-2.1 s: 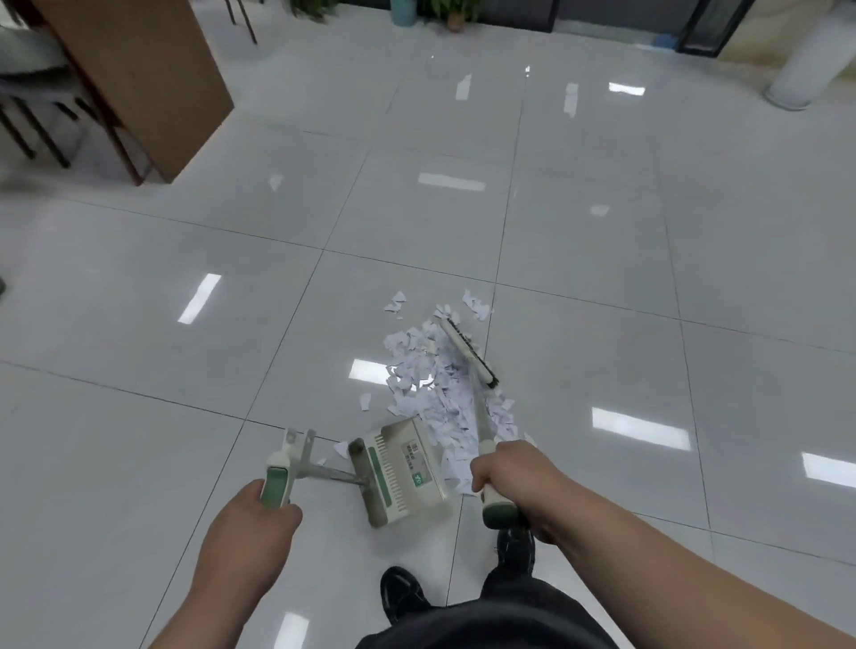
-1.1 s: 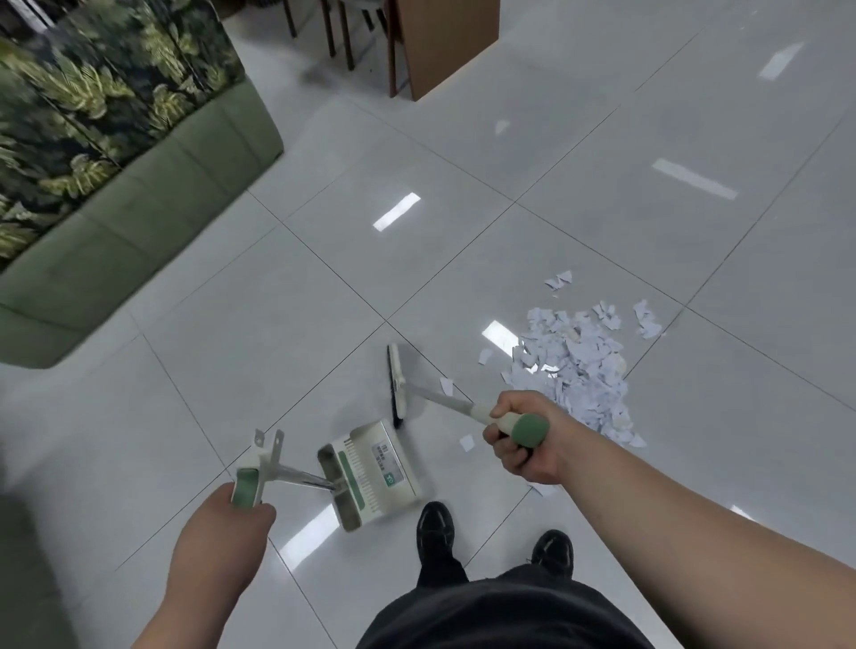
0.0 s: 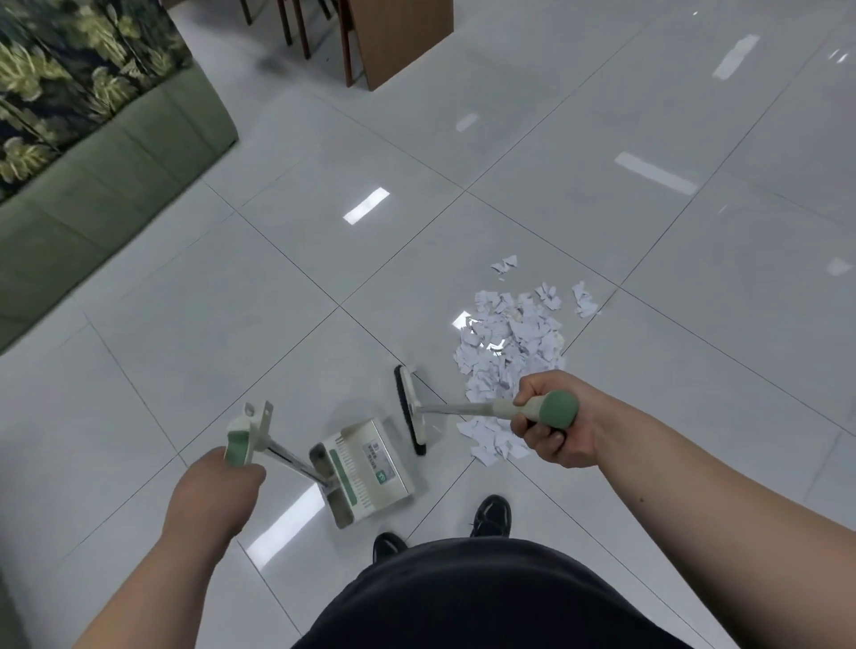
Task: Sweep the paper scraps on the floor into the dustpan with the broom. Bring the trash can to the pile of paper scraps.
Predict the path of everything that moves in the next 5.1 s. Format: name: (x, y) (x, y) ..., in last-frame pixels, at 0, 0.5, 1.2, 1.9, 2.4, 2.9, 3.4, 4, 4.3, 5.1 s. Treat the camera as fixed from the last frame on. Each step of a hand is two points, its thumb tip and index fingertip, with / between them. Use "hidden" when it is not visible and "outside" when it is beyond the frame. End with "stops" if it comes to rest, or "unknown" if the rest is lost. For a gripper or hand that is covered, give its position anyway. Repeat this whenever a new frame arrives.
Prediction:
white and green broom: (461, 408) (525, 393) (559, 411) (464, 280) (461, 239) (478, 213) (544, 249) (483, 281) (467, 269) (475, 168)
long-handled dustpan: (350, 475) (392, 444) (387, 452) (381, 373) (367, 331) (386, 336) (398, 330) (367, 334) (365, 337) (388, 326)
pile of white paper scraps: (511, 361) (522, 373) (522, 359) (498, 339) (498, 339) (498, 339) (498, 339) (492, 351) (500, 352) (500, 352)
left hand: (242, 481)/(239, 483) (276, 451)/(276, 450) (304, 435)/(299, 434) (268, 327)/(262, 325) (278, 266)/(273, 264) (283, 255)/(277, 253) (296, 258)/(290, 259) (273, 270)/(268, 265) (273, 269)/(270, 274) (332, 199)/(333, 179)
right hand: (519, 410)/(499, 413) (580, 409)/(573, 415) (635, 428)/(622, 430) (514, 299)/(504, 306) (474, 257)/(474, 263) (487, 240)/(494, 250) (527, 287)/(535, 286) (487, 346)/(505, 343) (463, 327)/(486, 326) (517, 149)/(500, 156)

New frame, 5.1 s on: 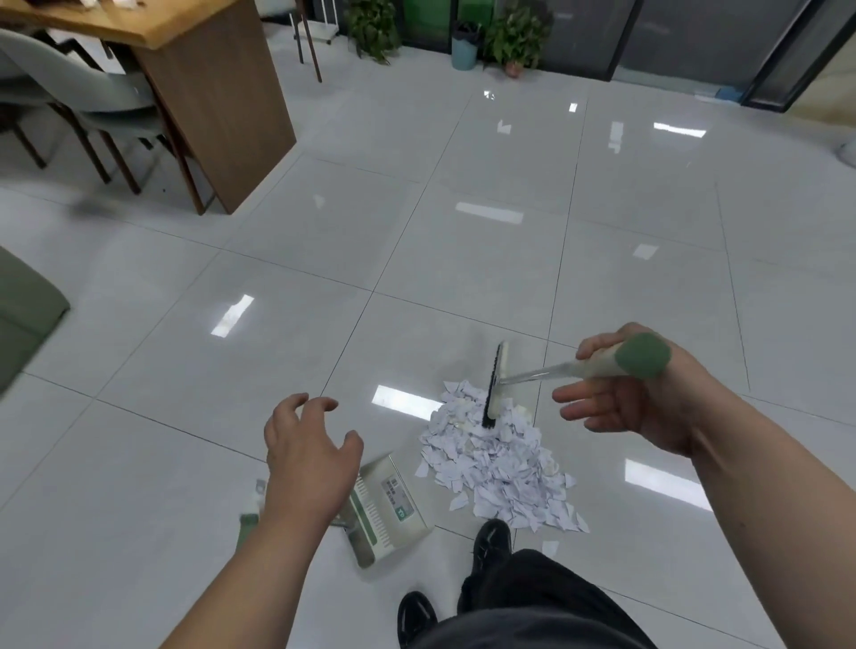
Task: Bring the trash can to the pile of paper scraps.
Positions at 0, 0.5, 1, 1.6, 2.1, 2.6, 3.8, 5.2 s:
white and green broom: (548, 373) (618, 216) (576, 136) (497, 62) (502, 23) outside outside outside
small blue trash can with black liner: (464, 48) (464, 48) (464, 48) (464, 48) (464, 48) (464, 48) (464, 48) (473, 14)
left hand: (345, 433)/(331, 404) (454, 254)/(452, 231) (459, 125)/(456, 114) (418, 16)/(419, 11) outside outside outside outside
right hand: (595, 349)/(578, 359) (626, 129)/(639, 151) (555, 46)/(561, 56) (475, 42)/(480, 43) (490, 5)/(493, 5) outside outside outside

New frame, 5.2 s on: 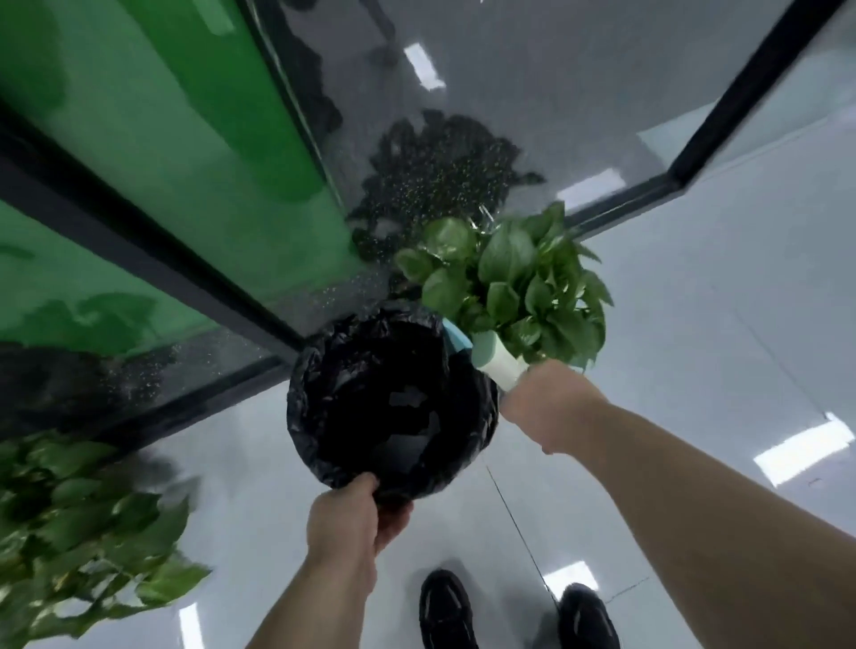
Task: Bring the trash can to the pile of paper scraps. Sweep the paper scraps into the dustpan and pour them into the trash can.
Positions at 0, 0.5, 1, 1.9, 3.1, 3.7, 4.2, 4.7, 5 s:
small blue trash can with black liner: (393, 401) outside hidden hidden hidden hidden hidden hidden hidden
left hand: (376, 479)/(388, 487) outside unknown

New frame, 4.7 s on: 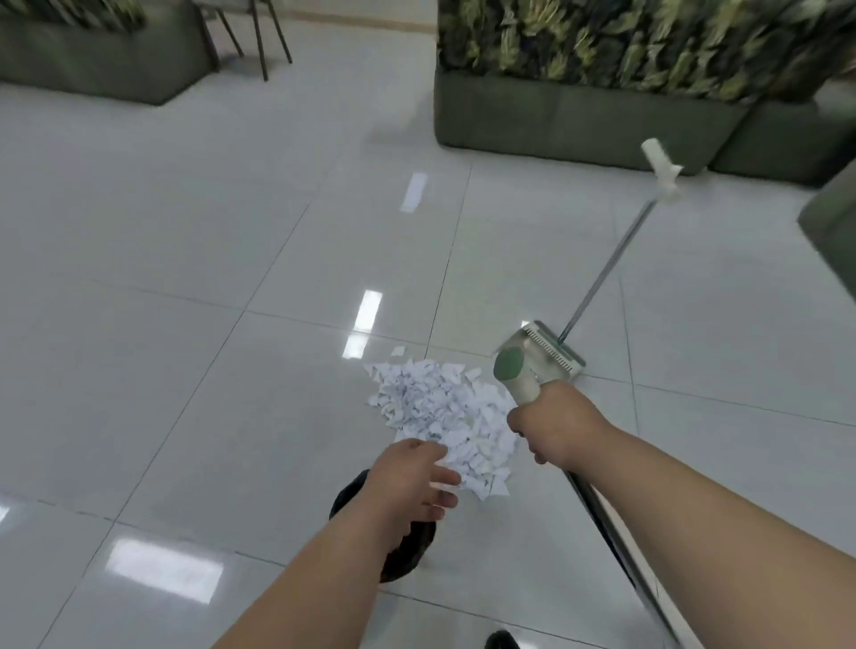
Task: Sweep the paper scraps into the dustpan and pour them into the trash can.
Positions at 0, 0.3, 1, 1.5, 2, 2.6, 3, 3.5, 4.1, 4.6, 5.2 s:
white and green broom: (595, 508) (817, 493) outside outside (830, 104) (759, 89) (691, 89) (741, 91) (721, 73) (682, 85) (660, 159)
long-handled dustpan: (548, 352) (548, 352) (548, 352) (548, 352) (690, 190) (652, 172) (652, 163) (655, 169) (675, 174) (732, 174) (758, 231)
left hand: (444, 450)/(444, 455) (588, 388)/(588, 399) outside (755, 130)/(756, 139) (694, 143)/(671, 151) (677, 163)/(666, 161) (675, 172)/(668, 171) (672, 176)/(640, 182) (672, 185)/(677, 180) (729, 190)/(735, 187) (790, 263)/(793, 257)
right hand: (521, 423)/(530, 427) (728, 328)/(754, 343) outside outside (762, 75)/(766, 75) (689, 100)/(696, 94) (697, 99)/(707, 86) (686, 100)/(693, 94) (684, 63)/(696, 55) (679, 47)/(668, 66) (693, 156)/(678, 163)

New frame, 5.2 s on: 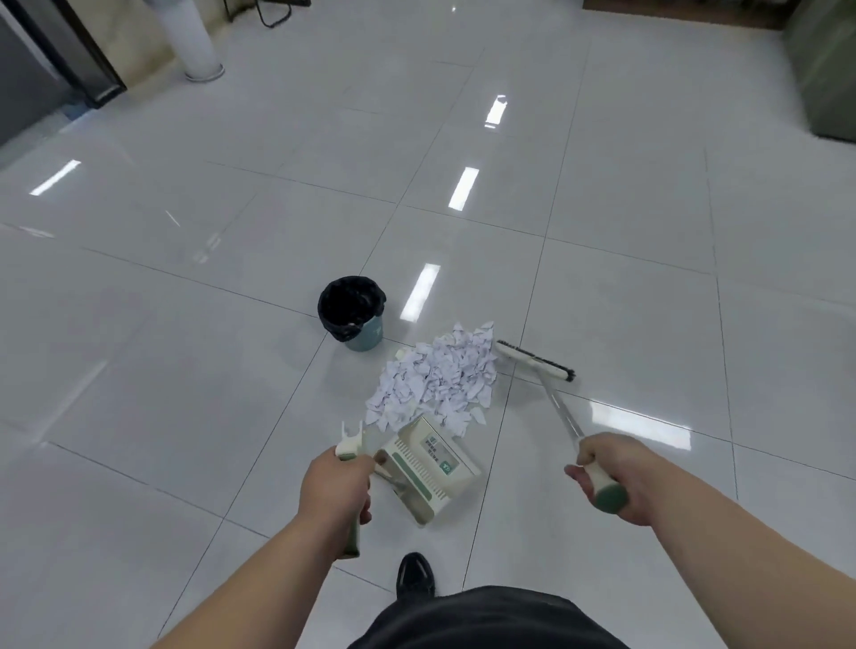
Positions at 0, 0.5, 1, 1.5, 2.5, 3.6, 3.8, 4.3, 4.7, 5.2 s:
white and green broom: (562, 409) (500, 369) (455, 403) (489, 381) (546, 315) (559, 302) (549, 298) (492, 289) (453, 286) (443, 285)
long-handled dustpan: (420, 471) (353, 475) (365, 426) (386, 412) (440, 403) (428, 339) (404, 316) (332, 268) (301, 253) (282, 244)
pile of white paper scraps: (436, 380) (436, 380) (410, 390) (411, 392) (432, 392) (408, 350) (375, 327) (330, 281) (321, 272) (331, 285)
left hand: (363, 470)/(366, 470) (284, 469)/(287, 467) (321, 421)/(323, 422) (344, 404)/(349, 403) (402, 390)/(404, 390) (367, 347)/(365, 343) (333, 321)/(333, 315) (265, 267)/(266, 262) (260, 256)/(269, 249) (281, 296)/(281, 262)
right hand: (578, 466)/(576, 457) (510, 421)/(516, 417) (477, 447)/(485, 447) (521, 421)/(528, 426) (600, 318)/(601, 326) (570, 281)/(561, 286) (563, 275)/(554, 280) (503, 268)/(497, 273) (464, 265)/(463, 267) (462, 260)/(455, 267)

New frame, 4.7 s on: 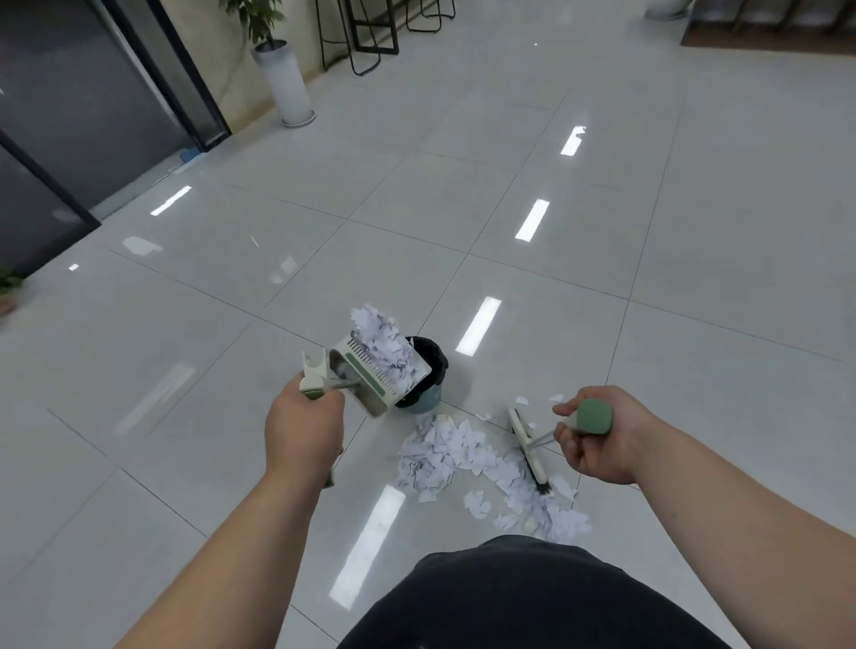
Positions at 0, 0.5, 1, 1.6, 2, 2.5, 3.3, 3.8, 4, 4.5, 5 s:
white and green broom: (544, 439) (531, 434) (529, 440) (555, 442) (579, 443) (597, 444) (626, 452) (662, 444) (666, 436) (547, 466) (463, 466)
long-handled dustpan: (369, 371) (346, 354) (363, 359) (394, 343) (413, 357) (419, 358) (435, 357) (400, 404) (385, 454) (338, 522) (309, 505)
pile of white paper scraps: (387, 348) (397, 359) (410, 366) (415, 362) (413, 375) (492, 472) (492, 472) (492, 472) (492, 472) (492, 472) (472, 471)
left hand: (325, 400)/(335, 392) (342, 440)/(346, 393) (352, 465)/(349, 410) (377, 471)/(380, 419) (399, 506)/(414, 454) (404, 531)/(408, 468) (420, 551)/(420, 484) (387, 578)/(372, 521) (370, 624)/(361, 560) outside/(300, 613) (242, 554)/(253, 541)
right hand: (560, 415)/(558, 416) (558, 407)/(547, 412) (561, 413)/(551, 418) (587, 419)/(574, 423) (614, 420)/(599, 425) (638, 420)/(621, 425) (647, 442)/(629, 437) (690, 488)/(678, 470) (680, 491)/(671, 477) (603, 544)/(575, 509) (499, 541)/(496, 495)

